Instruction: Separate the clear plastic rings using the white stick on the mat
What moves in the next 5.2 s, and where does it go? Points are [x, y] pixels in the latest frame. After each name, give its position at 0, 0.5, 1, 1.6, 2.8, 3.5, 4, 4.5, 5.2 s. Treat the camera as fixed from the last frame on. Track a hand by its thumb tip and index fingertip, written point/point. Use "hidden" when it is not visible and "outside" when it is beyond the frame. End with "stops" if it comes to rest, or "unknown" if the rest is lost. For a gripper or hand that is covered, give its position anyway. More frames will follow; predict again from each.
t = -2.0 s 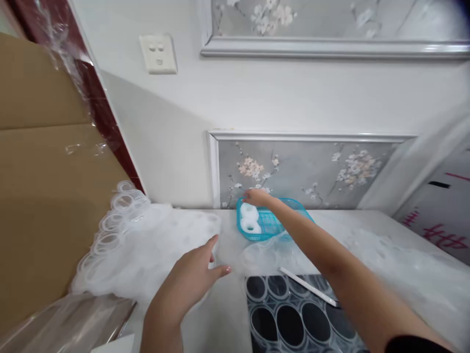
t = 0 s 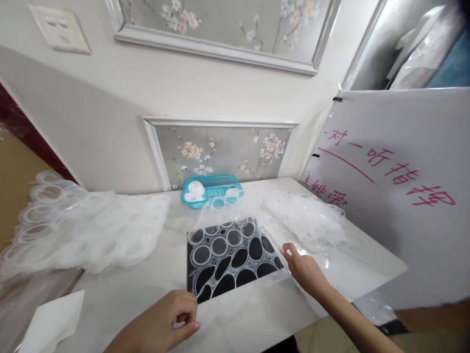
white stick: [273, 241] [260, 213] [254, 217] [260, 220] [262, 262] [295, 310] [247, 238] [208, 238] [211, 255]
sheet of clear plastic rings: [222, 235] [222, 235] [226, 227] [228, 230] [224, 243] stops
left hand: [198, 325]/[183, 332] [227, 271]/[223, 268] [238, 222]/[236, 223] [245, 210]/[245, 211] [193, 235]/[188, 226] [186, 334]/[170, 343] [198, 274]/[200, 262] [195, 284]/[197, 272] [202, 294]/[198, 272]
right hand: [284, 254]/[283, 253] [269, 221]/[268, 222] [265, 222]/[265, 224] [267, 223]/[262, 218] [253, 253]/[263, 254] [281, 282]/[293, 289] [234, 231]/[231, 242] [195, 255]/[199, 258] [204, 244]/[198, 245]

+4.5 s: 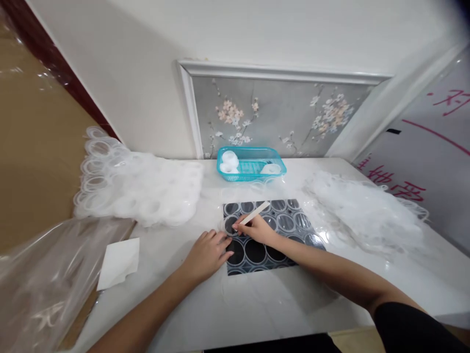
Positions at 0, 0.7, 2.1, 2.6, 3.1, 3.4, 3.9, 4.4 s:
white stick: [253, 214] [256, 230] [271, 225] [271, 225] [283, 195] [290, 220] [290, 221] [277, 224]
left hand: [232, 252]/[232, 241] [239, 263]/[234, 242] [249, 270]/[249, 242] [248, 269]/[249, 241] [251, 275]/[249, 242] [253, 265]/[248, 241] [276, 264]/[268, 242] [274, 267]/[268, 243]
right hand: [233, 227]/[235, 229] [242, 217]/[235, 217] [252, 228]/[250, 229] [252, 227]/[250, 228] [269, 197]/[264, 198] [273, 221]/[269, 227] [270, 222]/[267, 229] [273, 216]/[266, 218]

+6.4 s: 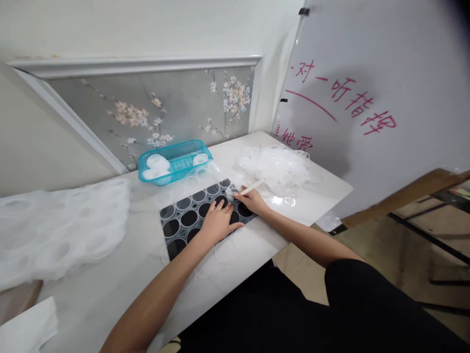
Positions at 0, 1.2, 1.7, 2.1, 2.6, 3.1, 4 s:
white stick: [250, 188] [253, 180] [249, 192] [248, 192] [258, 158] [230, 198] [232, 201]
left hand: [243, 224]/[235, 207] [245, 227]/[236, 208] [244, 226]/[236, 208] [244, 227]/[235, 207] [244, 228]/[235, 207] [227, 234]/[222, 217] [231, 240]/[223, 217]
right hand: [235, 195]/[233, 198] [243, 180]/[240, 183] [235, 196]/[234, 201] [234, 198]/[232, 200] [244, 155]/[239, 159] [219, 203]/[219, 205] [221, 204]/[220, 207]

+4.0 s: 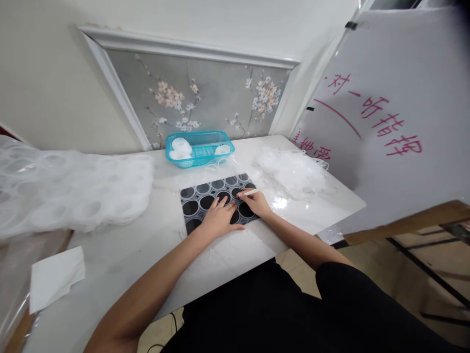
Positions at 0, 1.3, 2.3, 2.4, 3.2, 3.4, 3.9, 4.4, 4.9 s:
white stick: [250, 192] [240, 191] [232, 178] [224, 193] [219, 212] [218, 203] [227, 174] [204, 195] [207, 195]
sheet of clear plastic rings: [219, 201] [217, 200] [210, 204] [209, 203] [200, 206] [198, 208] [193, 207] stops
left hand: [245, 228]/[239, 206] [242, 227]/[224, 208] [221, 228]/[218, 210] [208, 228]/[204, 213] [209, 233]/[206, 212] [210, 234]/[206, 214] [213, 239]/[205, 217] [217, 240]/[205, 220] [215, 237]/[205, 220]
right hand: [239, 193]/[237, 196] [223, 199]/[221, 202] [222, 178]/[220, 180] [206, 201]/[206, 203] [205, 211]/[202, 213] [214, 194]/[209, 194] [210, 179]/[210, 181] [191, 209]/[192, 210] [194, 213]/[194, 213]

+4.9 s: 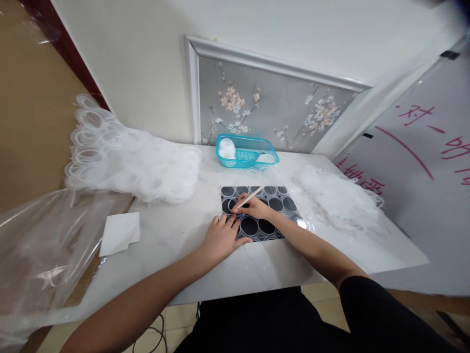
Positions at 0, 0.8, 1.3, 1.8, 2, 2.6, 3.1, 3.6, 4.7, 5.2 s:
white stick: [250, 197] [282, 179] [277, 204] [276, 207] [274, 208] [349, 154] [338, 157] [328, 165] [332, 172] [329, 163]
small bunch of clear plastic rings: hidden hidden [251, 211] [254, 212] [253, 213] [313, 174] [302, 170] [289, 187] [286, 178] [288, 176]
left hand: [251, 239]/[241, 221] [239, 223]/[236, 219] [243, 213]/[244, 214] [240, 186]/[237, 189] [228, 169]/[223, 174] [297, 157]/[286, 166] [277, 156]/[270, 151] [287, 160]/[277, 172] [287, 163]/[282, 176] [292, 161]/[295, 172]
right hand: [234, 210]/[232, 210] [269, 174]/[264, 177] [261, 213]/[258, 215] [262, 217]/[258, 217] [261, 217]/[257, 217] [333, 156]/[320, 159] [315, 161]/[306, 164] [295, 177]/[282, 180] [292, 186]/[282, 185] [294, 175]/[285, 179]

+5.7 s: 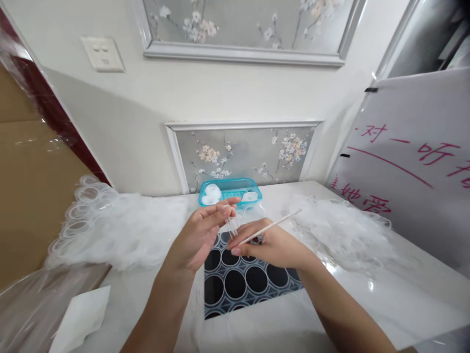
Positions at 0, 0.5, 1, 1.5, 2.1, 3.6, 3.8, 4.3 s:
white stick: [266, 228] [296, 221] [349, 232] [348, 255] [317, 266] [308, 271] stops
small bunch of clear plastic rings: [232, 226] [244, 210] [260, 218] [251, 210] [241, 220] [235, 220] stops
left hand: [231, 208]/[237, 218] [238, 225]/[240, 238] [244, 240]/[246, 252] [241, 223]/[238, 194] [232, 219]/[237, 203] [234, 223]/[236, 201] stops
right hand: [234, 254]/[228, 253] [251, 238]/[243, 235] [297, 260]/[276, 249] [262, 259]/[253, 249] [252, 270]/[240, 260] [246, 269]/[235, 266] stops

